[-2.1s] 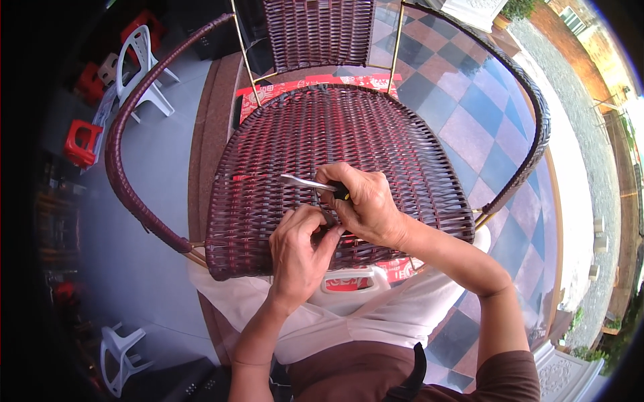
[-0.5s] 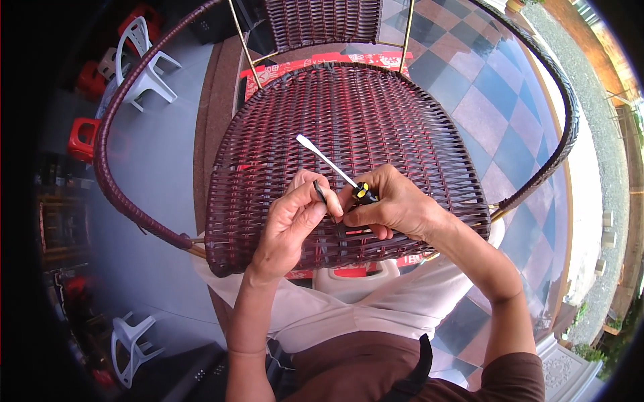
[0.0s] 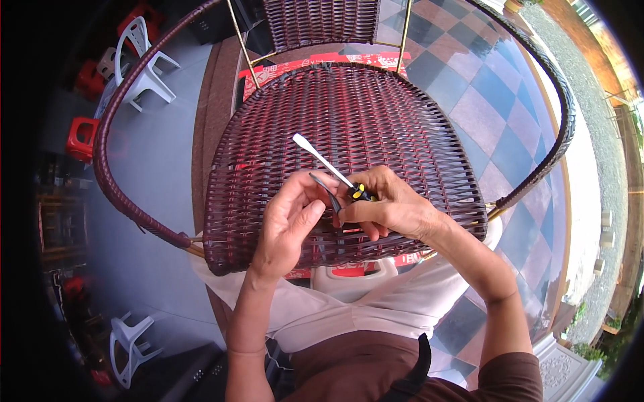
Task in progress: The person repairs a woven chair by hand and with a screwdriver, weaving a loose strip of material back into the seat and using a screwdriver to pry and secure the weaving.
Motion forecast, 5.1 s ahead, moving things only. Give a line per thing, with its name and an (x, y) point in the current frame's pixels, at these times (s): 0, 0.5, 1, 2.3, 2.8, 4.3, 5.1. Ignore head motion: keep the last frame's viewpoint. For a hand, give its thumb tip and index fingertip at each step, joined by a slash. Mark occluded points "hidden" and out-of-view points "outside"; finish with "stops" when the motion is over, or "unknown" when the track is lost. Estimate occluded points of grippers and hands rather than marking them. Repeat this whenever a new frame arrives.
flathead screwdriver with black and yellow handle: (344, 180) (355, 174) (345, 186) (403, 228) (389, 212) (352, 243) (341, 259)
dark plastic wicker strip: (330, 196) (342, 193) (337, 201) (352, 246) (349, 242) (346, 255) (347, 239)
left hand: (326, 205)/(334, 194) (339, 233)/(329, 229) (338, 229)/(328, 227) (319, 240)/(323, 228) (326, 240)/(328, 232) (331, 254)/(339, 241) (336, 257)/(339, 243)
right hand: (343, 221)/(343, 220) (344, 208)/(348, 209) (338, 223)/(347, 220) (366, 248)/(365, 253) (355, 239)/(371, 225) (364, 250)/(357, 234) (357, 258)/(348, 244)

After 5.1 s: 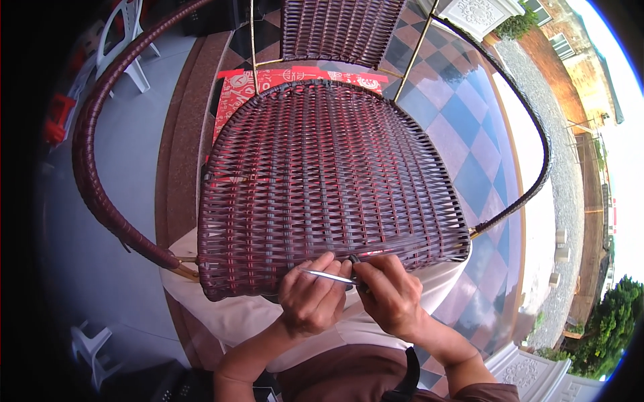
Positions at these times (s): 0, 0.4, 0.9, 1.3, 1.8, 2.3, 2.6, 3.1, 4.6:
flathead screwdriver with black and yellow handle: (348, 280) (355, 262) (349, 265) (345, 268) (362, 249) (369, 247) (363, 246) (395, 235) (377, 267)
dark plastic wicker strip: (353, 261) (356, 273) (356, 273) (353, 277) (351, 264) (352, 266) (355, 263) (356, 270) (351, 268)
right hand: (361, 279)/(359, 267) (371, 275)/(367, 260) (369, 275)/(361, 259) (364, 276)/(356, 261) (360, 271)/(362, 249) (359, 272)/(370, 258) (360, 268)/(368, 255) (391, 254)/(391, 226) (395, 293)/(386, 257)

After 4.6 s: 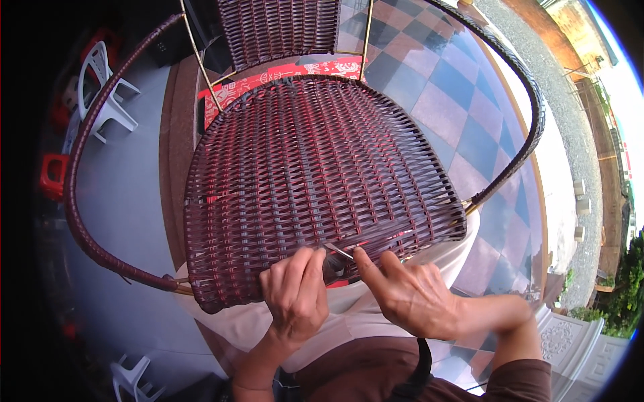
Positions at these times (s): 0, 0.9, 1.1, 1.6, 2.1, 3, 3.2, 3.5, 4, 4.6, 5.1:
left hand: (315, 273)/(320, 252) (333, 280)/(324, 265) (333, 280)/(326, 266) (316, 272)/(319, 261) (306, 265)/(318, 258) (305, 267)/(315, 259) (309, 266)/(319, 258) (308, 260)/(315, 256) (310, 270)/(319, 260) (314, 267)/(321, 259) (315, 253)/(313, 239)
right hand: (385, 286)/(367, 249) (372, 284)/(358, 253) (372, 285)/(357, 254) (370, 283)/(358, 253) (372, 285)/(356, 254) (369, 286)/(354, 253) (369, 286)/(354, 253) (370, 285)/(355, 252) (394, 285)/(374, 257) (390, 283)/(376, 259) (392, 287)/(367, 258)

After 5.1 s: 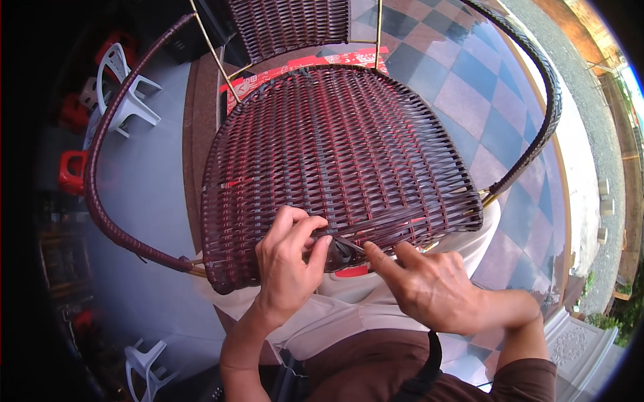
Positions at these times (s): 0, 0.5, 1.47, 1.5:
flathead screwdriver with black and yellow handle: (366, 251) (371, 235) (361, 234) (361, 235)
right hand: (400, 275)/(375, 244) (399, 254)/(378, 228) (392, 243)/(387, 239) (392, 244)/(389, 239)

